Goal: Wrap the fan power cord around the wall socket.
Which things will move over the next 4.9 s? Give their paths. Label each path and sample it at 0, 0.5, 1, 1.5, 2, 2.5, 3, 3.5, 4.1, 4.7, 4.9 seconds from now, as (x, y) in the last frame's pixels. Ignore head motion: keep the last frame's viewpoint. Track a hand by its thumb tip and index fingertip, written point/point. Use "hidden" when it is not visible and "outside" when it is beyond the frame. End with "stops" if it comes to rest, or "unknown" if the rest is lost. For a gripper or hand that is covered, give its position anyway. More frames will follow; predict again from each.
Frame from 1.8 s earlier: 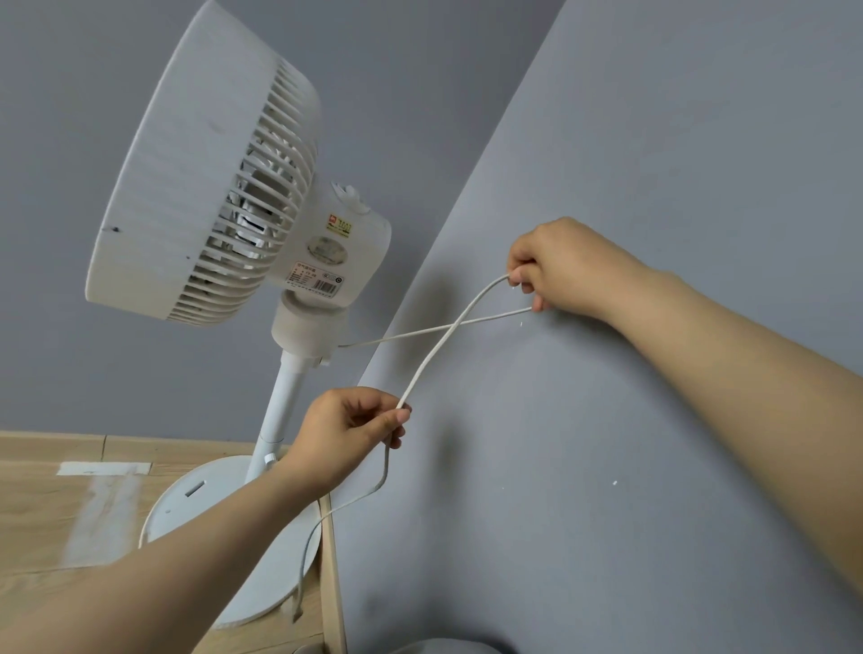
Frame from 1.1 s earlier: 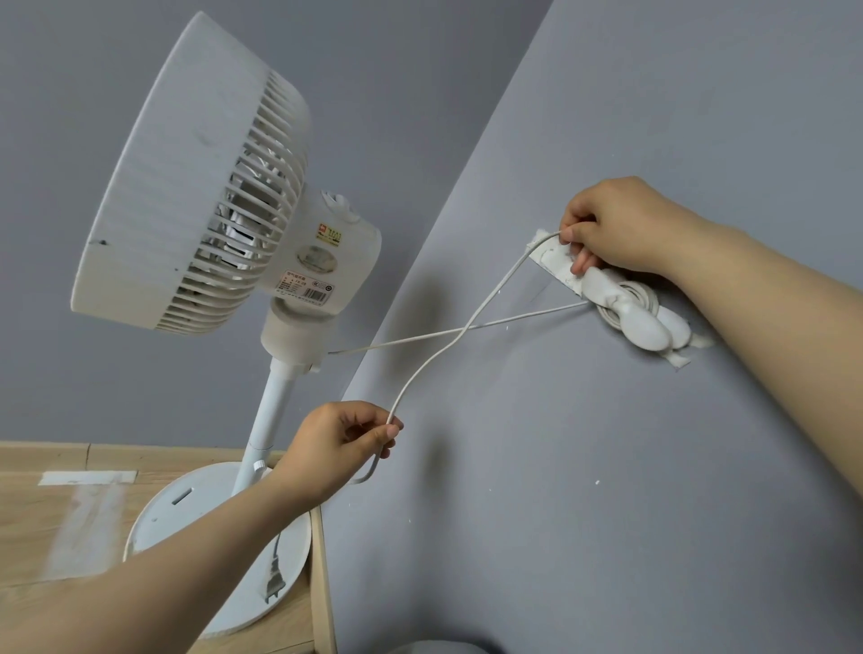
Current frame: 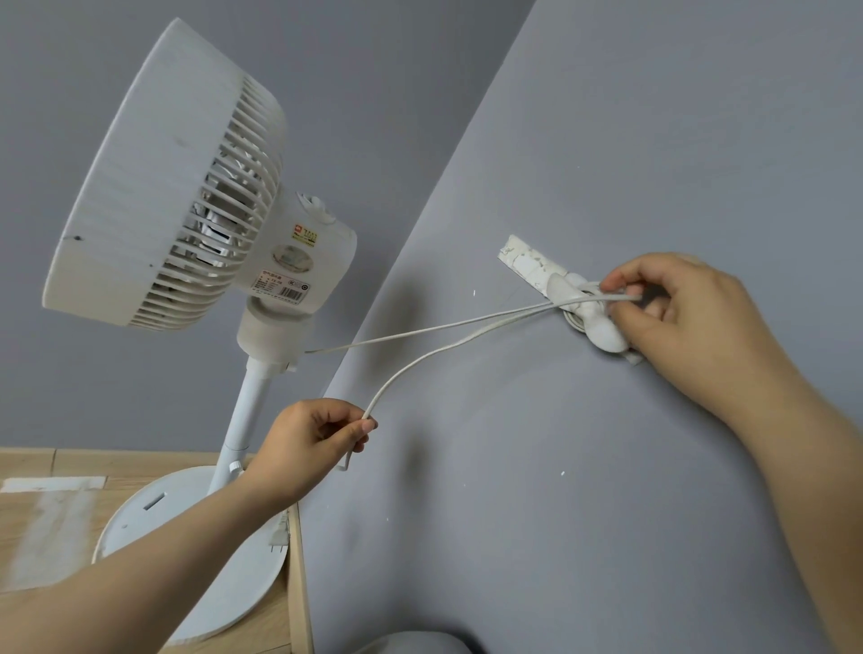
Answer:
white fan power cord with plug: (485, 329) (494, 383) (479, 404) (462, 386) (431, 406) (421, 392) (415, 335) (427, 328) (450, 323) (477, 318) (483, 318)
left hand: (371, 422)/(373, 432) (386, 432)/(384, 446) (390, 445)/(393, 460) (398, 454)/(398, 465) (375, 430)/(375, 437) (373, 420)/(368, 426) (377, 430)/(374, 424) (380, 426)/(371, 425) (377, 408)/(375, 414) (374, 412)/(382, 411) (372, 415)/(384, 413)
right hand: (619, 300)/(599, 290) (612, 385)/(598, 382) (546, 411)/(545, 387) (513, 379)/(502, 360) (480, 399)/(459, 376) (464, 367)/(448, 365) (463, 297)/(457, 300) (499, 259)/(490, 267) (544, 239)/(528, 245) (599, 213)/(582, 220) (608, 220)/(595, 224)

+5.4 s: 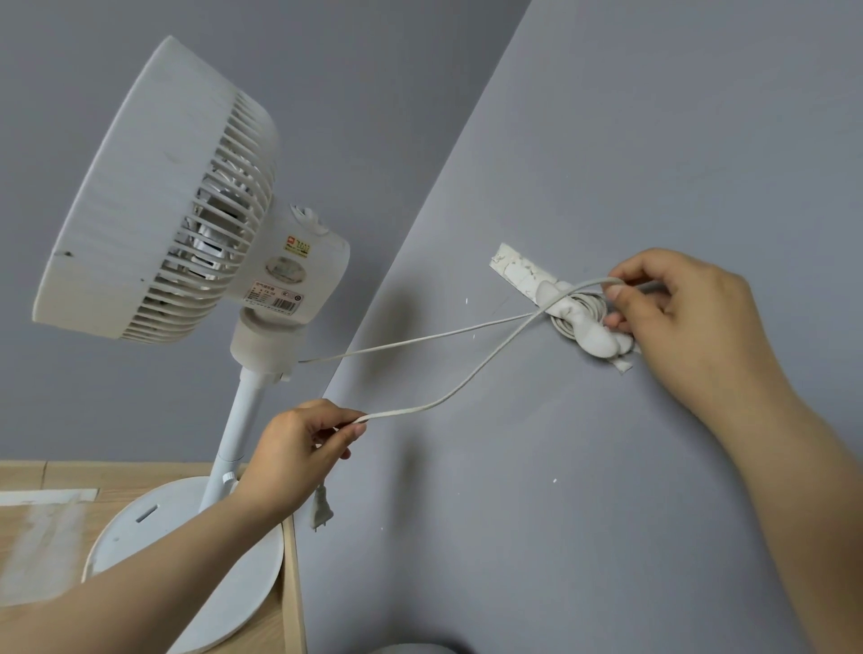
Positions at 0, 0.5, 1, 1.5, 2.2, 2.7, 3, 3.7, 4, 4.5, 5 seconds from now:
white fan power cord with plug: (502, 345) (510, 404) (503, 441) (492, 442) (484, 427) (481, 403) (462, 405) (416, 357) (417, 338) (416, 337) (427, 335)
left hand: (359, 429)/(373, 425) (364, 436)/(373, 437) (371, 461)/(375, 471) (371, 457)/(376, 465) (381, 458)/(381, 463) (371, 450)/(365, 459) (369, 446)/(360, 456) (361, 427)/(361, 439) (363, 428)/(365, 434) (368, 425)/(377, 429) (367, 427)/(379, 426)
right hand: (618, 286)/(608, 289) (616, 345)/(608, 333) (601, 396)/(601, 380) (577, 419)/(598, 401) (550, 422)/(564, 373) (530, 434)/(553, 378) (496, 401)/(487, 363) (485, 334)/(468, 329) (490, 308)/(478, 307) (522, 266)/(505, 275) (527, 257)/(518, 267)

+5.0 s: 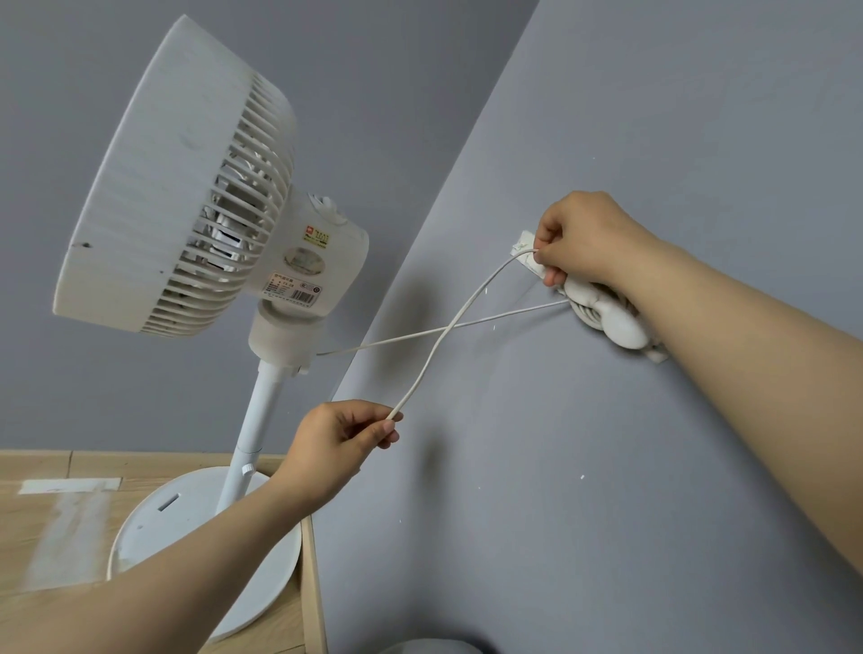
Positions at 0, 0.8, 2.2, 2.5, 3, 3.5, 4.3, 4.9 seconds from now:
white fan power cord with plug: (449, 328) (473, 280) (567, 374) (558, 396) (547, 405) (544, 401) (482, 368) (465, 335)
left hand: (389, 422)/(401, 421) (400, 391)/(416, 392) (435, 347)/(446, 360) (427, 362)/(445, 369) (415, 389)/(431, 394) (477, 422)/(480, 439) (445, 381)/(426, 400) (422, 369)/(420, 396)
right hand: (553, 246)/(544, 257) (594, 232)/(575, 226) (670, 378)/(664, 364) (649, 400)/(645, 371) (599, 408)/(615, 361) (578, 406)/(589, 355) (515, 364)/(492, 343) (516, 327)/(502, 331)

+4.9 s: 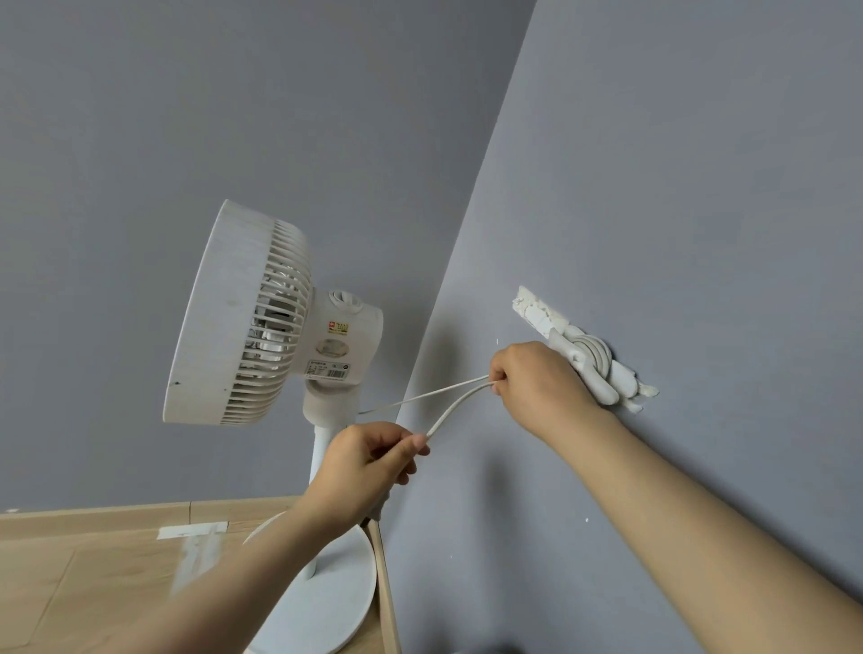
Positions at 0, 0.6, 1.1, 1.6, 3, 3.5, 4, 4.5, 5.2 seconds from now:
white fan power cord with plug: (461, 398) (454, 376) (467, 360) (486, 334) (544, 366) (581, 418) (583, 459) (575, 449) (551, 388)
left hand: (422, 435)/(424, 458) (416, 413)/(422, 429) (427, 408)/(429, 423) (448, 374)/(449, 392) (485, 389)/(484, 403) (542, 431)/(531, 422) (545, 462)/(537, 442) (532, 461)/(523, 458) (492, 380)/(478, 383)
right hand: (509, 383)/(499, 387) (503, 348)/(498, 364) (520, 328)/(514, 336) (552, 296)/(535, 310) (608, 354)/(596, 356) (630, 398)/(614, 388) (638, 420)/(616, 394) (605, 434)/(610, 400) (588, 415)/(580, 387)

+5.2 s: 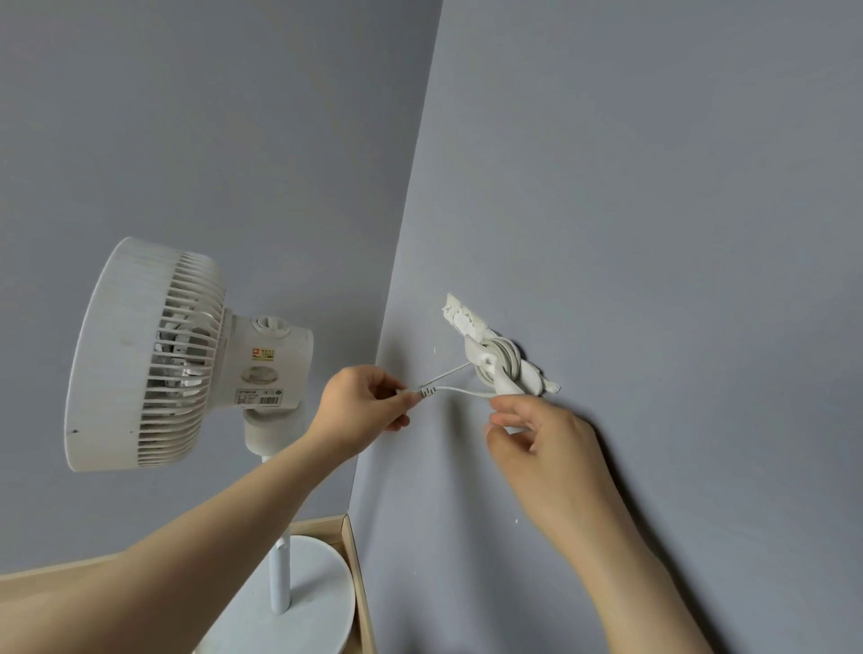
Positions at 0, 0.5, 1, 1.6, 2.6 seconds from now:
white fan power cord with plug: (475, 392) (481, 374) (495, 353) (506, 353) (506, 353)
left hand: (416, 391)/(404, 396) (438, 342)/(431, 337) (454, 318)/(450, 308) (493, 315)/(494, 295) (484, 323)/(488, 321)
right hand: (494, 418)/(490, 390) (495, 416)/(490, 387) (496, 415)/(494, 387) (520, 426)/(520, 390) (520, 394)/(542, 320)

